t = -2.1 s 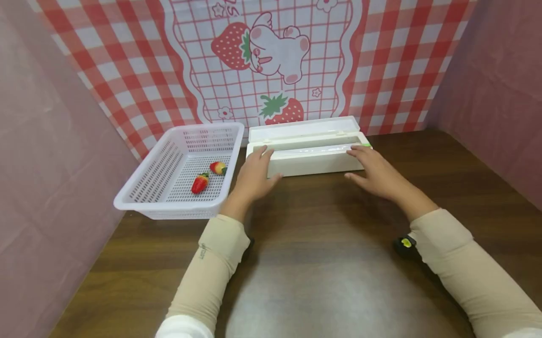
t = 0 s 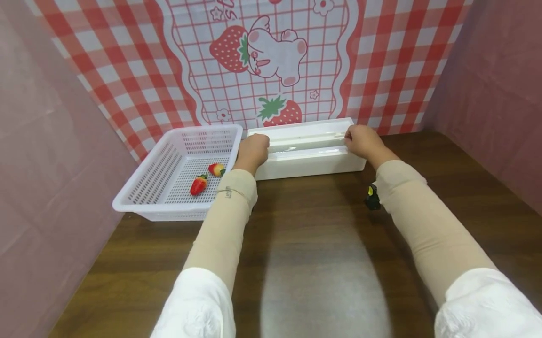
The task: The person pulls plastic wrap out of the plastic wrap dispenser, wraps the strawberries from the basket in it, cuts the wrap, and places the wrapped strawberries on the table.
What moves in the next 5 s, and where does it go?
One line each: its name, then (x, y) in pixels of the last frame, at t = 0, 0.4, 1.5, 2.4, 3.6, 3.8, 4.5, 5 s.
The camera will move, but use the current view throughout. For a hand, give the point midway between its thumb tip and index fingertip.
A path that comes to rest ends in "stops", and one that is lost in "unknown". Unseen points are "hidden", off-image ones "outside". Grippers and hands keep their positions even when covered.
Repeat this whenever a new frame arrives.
clear plastic wrap sheet: (307, 146) (308, 144) (308, 143) (307, 139) (307, 133) (307, 132) (307, 126) (307, 122)
left hand: (270, 149) (269, 152) (268, 145) (261, 137) (255, 125) (254, 123) (252, 113) (251, 106)
right hand: (351, 140) (356, 139) (362, 134) (365, 127) (367, 113) (367, 110) (370, 99) (371, 91)

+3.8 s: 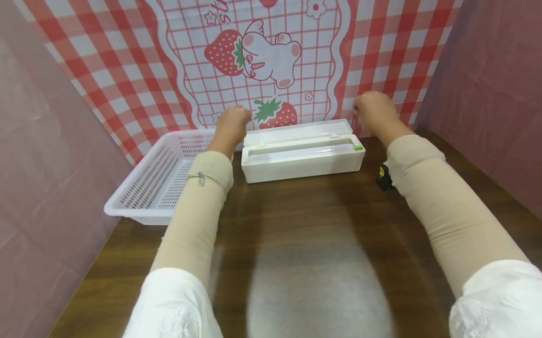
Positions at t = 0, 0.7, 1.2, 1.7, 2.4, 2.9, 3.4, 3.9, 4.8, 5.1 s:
clear plastic wrap sheet: (302, 133) (302, 128) (302, 123) (301, 118) (303, 112) (302, 108) (303, 103) (303, 100) (305, 95) (308, 97)
left hand: (250, 125) (248, 116) (246, 108) (243, 100) (242, 88) (242, 79) (237, 70) (233, 63) (230, 47) (228, 57)
right hand: (361, 111) (364, 100) (364, 92) (364, 81) (370, 68) (374, 59) (380, 48) (385, 39) (392, 28) (409, 33)

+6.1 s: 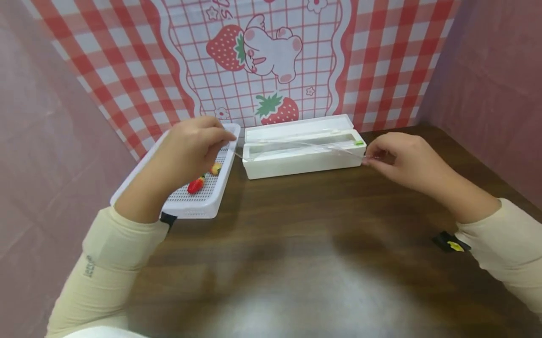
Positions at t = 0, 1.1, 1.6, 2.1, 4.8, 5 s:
clear plastic wrap sheet: (301, 150) (311, 199) stops
left hand: (236, 142) (265, 248) (266, 258) (269, 239) unknown
right hand: (366, 162) (383, 231) (385, 249) (383, 246) (353, 227) (353, 228)

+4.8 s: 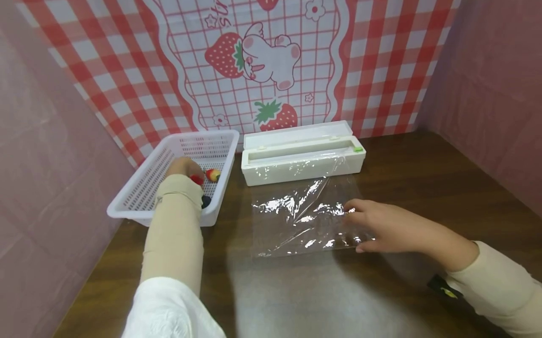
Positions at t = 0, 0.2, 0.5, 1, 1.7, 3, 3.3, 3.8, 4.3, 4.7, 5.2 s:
clear plastic wrap sheet: (307, 208) (307, 208) (306, 208) (307, 209) (307, 209) (313, 201) (312, 204) (311, 208) (311, 202) stops
large red strawberry with green leaves: hidden hidden (198, 162) (211, 151) (259, 175) (313, 223) stops
right hand: (354, 235) (354, 235) (354, 234) (356, 235) (358, 240) (365, 245) (379, 244) (385, 244) (384, 232) (377, 214) (373, 215)

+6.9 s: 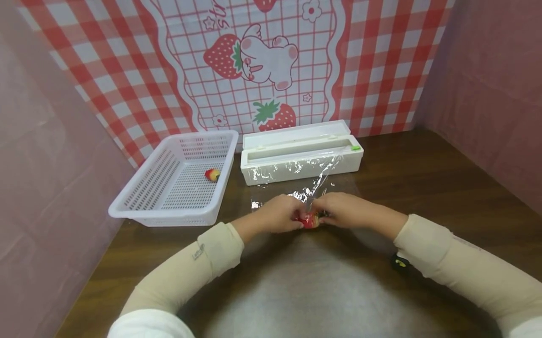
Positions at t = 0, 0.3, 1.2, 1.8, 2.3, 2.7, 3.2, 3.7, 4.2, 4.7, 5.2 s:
clear plastic wrap sheet: (307, 190) (306, 186) (306, 180) (305, 174) (305, 173) (313, 178) (316, 177) (316, 178) (319, 180) (284, 188) (284, 188)
large red strawberry with green leaves: (308, 221) (308, 215) (306, 204) (303, 191) (302, 187) (304, 185) (304, 186) (305, 186) (306, 187) (300, 187) (295, 187)
left hand: (306, 221) (305, 212) (306, 204) (303, 186) (303, 181) (304, 184) (304, 186) (305, 186) (309, 178) (354, 152) (364, 154)
right hand: (321, 218) (320, 210) (317, 203) (312, 187) (311, 182) (335, 160) (352, 165) (355, 172) (371, 160) (365, 154) (366, 156)

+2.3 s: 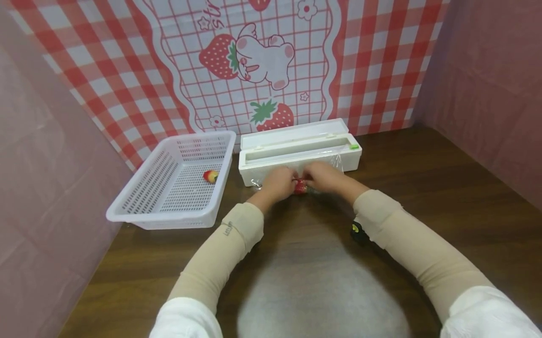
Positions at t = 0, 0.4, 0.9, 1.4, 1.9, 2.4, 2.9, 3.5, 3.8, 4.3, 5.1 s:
clear plastic wrap sheet: (302, 175) (309, 180) (313, 178) (312, 179) (315, 181) (279, 191) stops
left hand: (301, 181) (303, 184) (302, 186) (303, 185) (307, 178) (353, 151) (362, 153) (353, 148) (345, 149) (341, 150) (338, 151)
right hand: (309, 181) (333, 159) (350, 164) (353, 170) (369, 158) (363, 153) (364, 155) (359, 152) stops

